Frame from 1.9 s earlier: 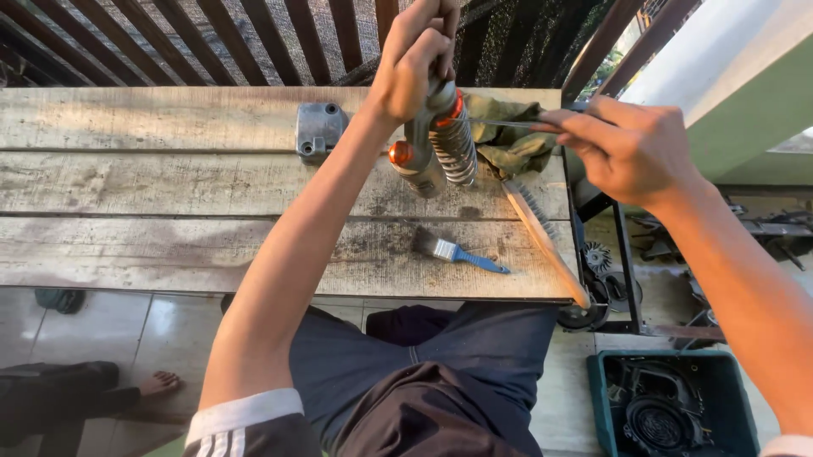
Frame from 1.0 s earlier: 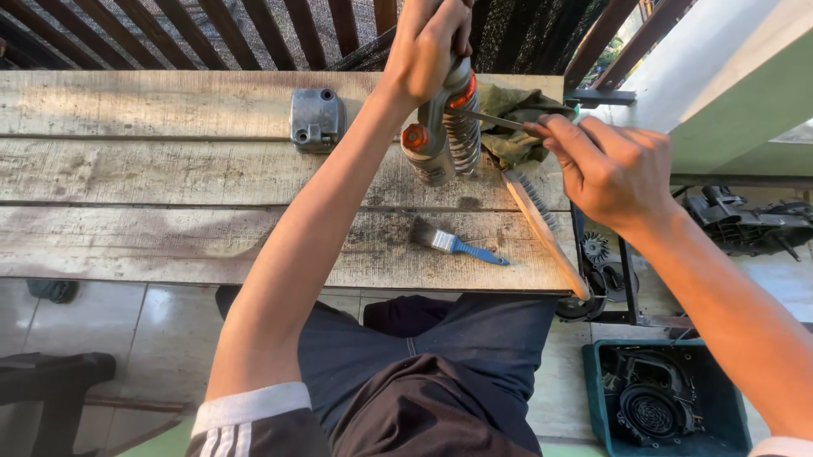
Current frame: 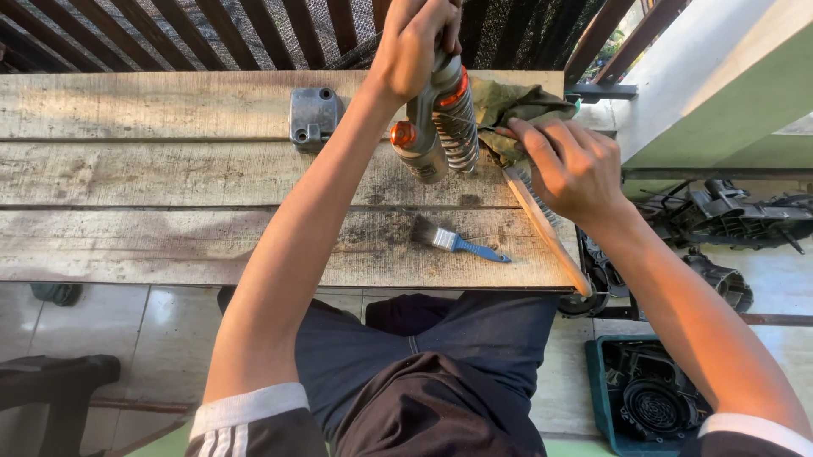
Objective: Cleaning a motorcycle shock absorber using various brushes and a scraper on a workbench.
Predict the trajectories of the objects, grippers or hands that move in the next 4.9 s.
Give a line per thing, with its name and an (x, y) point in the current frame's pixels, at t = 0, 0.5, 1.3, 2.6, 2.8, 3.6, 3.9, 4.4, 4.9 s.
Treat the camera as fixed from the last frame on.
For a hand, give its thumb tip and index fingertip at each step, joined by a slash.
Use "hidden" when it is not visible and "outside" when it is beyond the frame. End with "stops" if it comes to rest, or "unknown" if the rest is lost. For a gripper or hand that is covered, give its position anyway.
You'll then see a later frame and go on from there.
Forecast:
small wooden-handled knife: (506, 132) (520, 105) (537, 109) (536, 96) (520, 100) (533, 95) (543, 95) (541, 97) (566, 100)
left hand: (448, 4)/(456, 15) (470, 4)/(470, 29) (478, 9)/(483, 23) (461, 5)/(464, 24) (466, 8)/(473, 17) (455, 6)/(462, 21) (463, 8)/(470, 23) (475, 9)/(472, 37) (481, 7)/(483, 29)
right hand: (531, 134)/(518, 120) (543, 95)/(532, 97) (578, 104)/(552, 109) (564, 79)/(554, 87) (560, 81)/(542, 95) (582, 84)/(556, 89) (599, 85)/(571, 87) (594, 88)/(567, 91) (625, 87)/(590, 94)

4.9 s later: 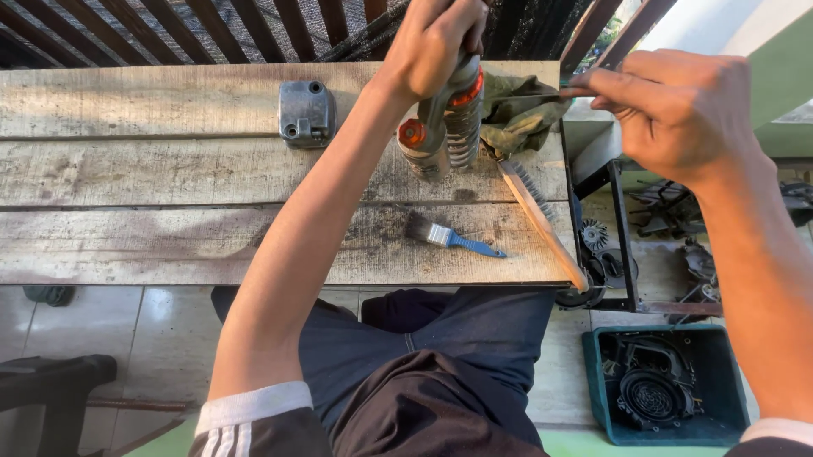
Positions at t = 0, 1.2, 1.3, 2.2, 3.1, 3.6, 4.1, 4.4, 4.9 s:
small wooden-handled knife: (561, 94) (529, 109) (543, 112) (543, 100) (538, 104) (540, 97) (581, 79) (565, 80) (562, 90)
left hand: outside/(476, 20) (482, 9)/(490, 19) (487, 6)/(492, 17) (478, 1)/(476, 24) outside/(464, 35) outside/(468, 36) outside/(457, 36) outside/(457, 35) outside/(465, 36)
right hand: (622, 80)/(586, 87) (578, 100)/(547, 101) (583, 97)/(562, 104) (575, 87)/(562, 93) (585, 92)/(568, 101) (584, 84)/(565, 90) (621, 77)/(591, 83) (620, 70)/(582, 74) (620, 72)/(580, 77)

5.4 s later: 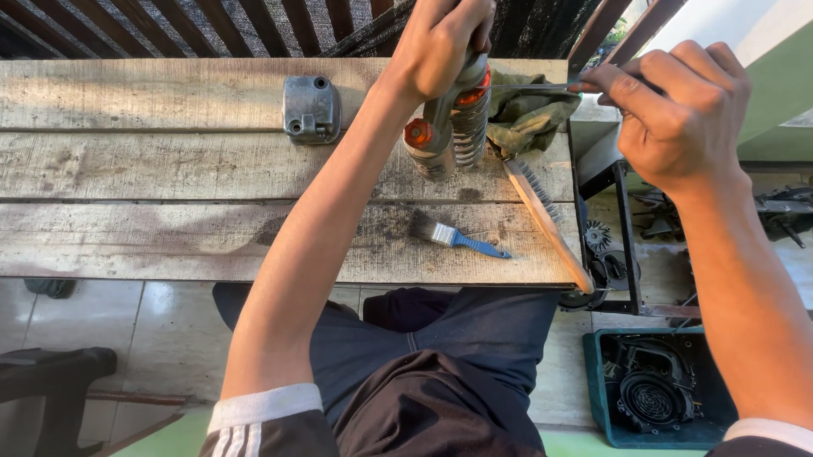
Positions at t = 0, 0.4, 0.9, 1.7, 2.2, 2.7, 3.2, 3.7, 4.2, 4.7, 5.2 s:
small wooden-handled knife: (569, 88) (572, 88) (576, 96) (571, 102) (568, 110) (572, 100) (576, 97) (585, 101) (579, 104) (576, 116) (582, 118)
left hand: outside/(475, 36) outside/(476, 35) outside/(482, 39) outside/(465, 35) outside/(466, 35) outside/(468, 34) outside/(473, 38) outside/(478, 31) outside/(471, 29) outside/(487, 1) (494, 3)/outside
right hand: (629, 70)/(594, 76) (634, 79)/(600, 81) (631, 84)/(601, 82) (612, 97)/(594, 105) (591, 98)/(582, 107) (612, 94)/(598, 100) (605, 91)/(601, 97) (616, 97)/(602, 101) (602, 101)/(594, 102) (601, 119)/(588, 112) (607, 118)/(597, 114)

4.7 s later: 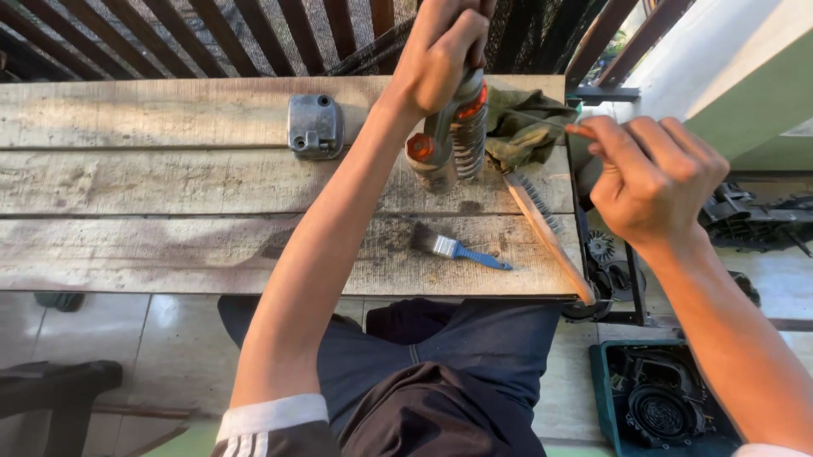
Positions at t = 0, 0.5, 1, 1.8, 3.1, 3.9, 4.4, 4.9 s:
small wooden-handled knife: (569, 128) (577, 129) (575, 130) (537, 67) (567, 125) stops
left hand: (473, 16)/(480, 22) (486, 23)/(493, 16) (484, 19)/(490, 16) (493, 12)/(499, 16) (490, 13)/(496, 22) (490, 11)/(496, 21) (492, 8)/(497, 23) (495, 8)/(497, 29)
right hand: (593, 131)/(581, 124) (599, 129)/(590, 126) (598, 133)/(593, 132) (477, 116)/(499, 99) (573, 125)/(592, 133) (576, 133)/(596, 136) (579, 131)/(597, 138) (582, 129)/(599, 134)

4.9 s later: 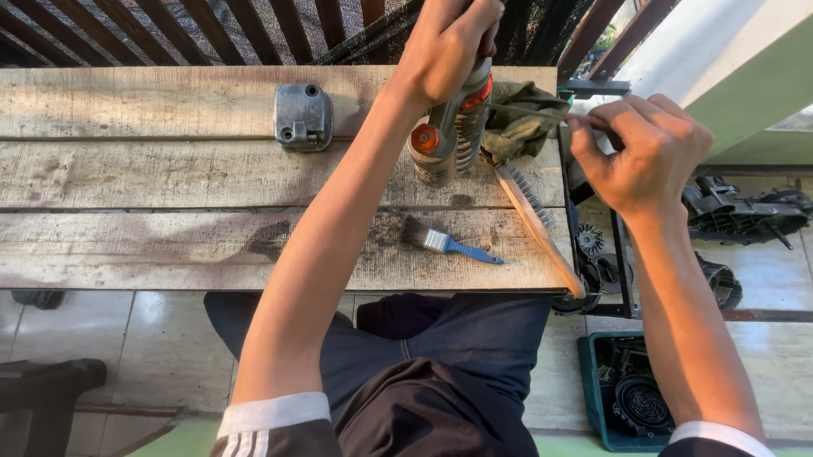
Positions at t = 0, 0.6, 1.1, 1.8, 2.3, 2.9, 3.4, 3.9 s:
shock absorber with orange caps: (456, 118) (450, 118) (447, 118) (453, 121) (457, 119) (452, 121) (441, 116) (432, 118)
small wooden-handled knife: (567, 118) (497, 226) (479, 235) stops
blue-handled paintbrush: (447, 242) (447, 242) (447, 242) (549, 176) (556, 168) (552, 140) (546, 143) (525, 159)
left hand: outside/(493, 21) outside/(470, 39) (474, 1)/(469, 41) outside/(480, 30) outside/(482, 12) outside/(477, 25) (464, 1)/(461, 31) (456, 6)/(462, 17)
right hand: (577, 125)/(594, 130) (504, 233)/(505, 225) (463, 213)/(473, 173) (565, 212)/(575, 176) (567, 214)/(562, 180) (575, 177)/(573, 144) (569, 175)/(567, 153) (563, 180)/(556, 155)

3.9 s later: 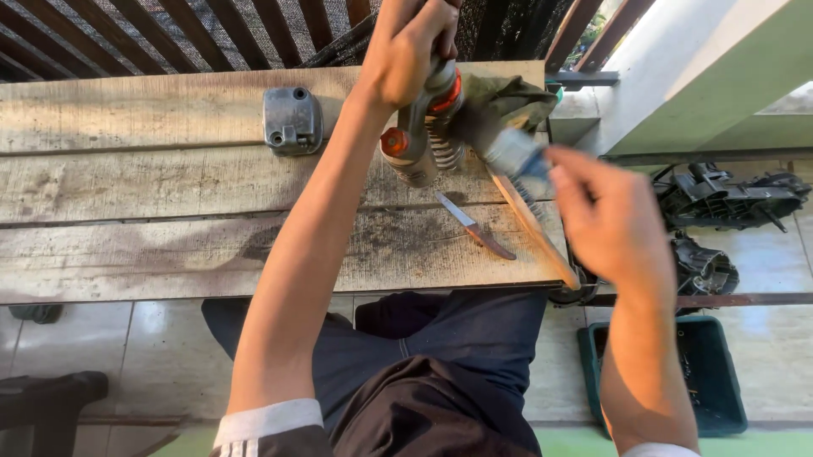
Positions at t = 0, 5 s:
blue-handled paintbrush: (521, 155) (520, 121)
right hand: (559, 174)/(551, 150) (520, 157)/(515, 136)

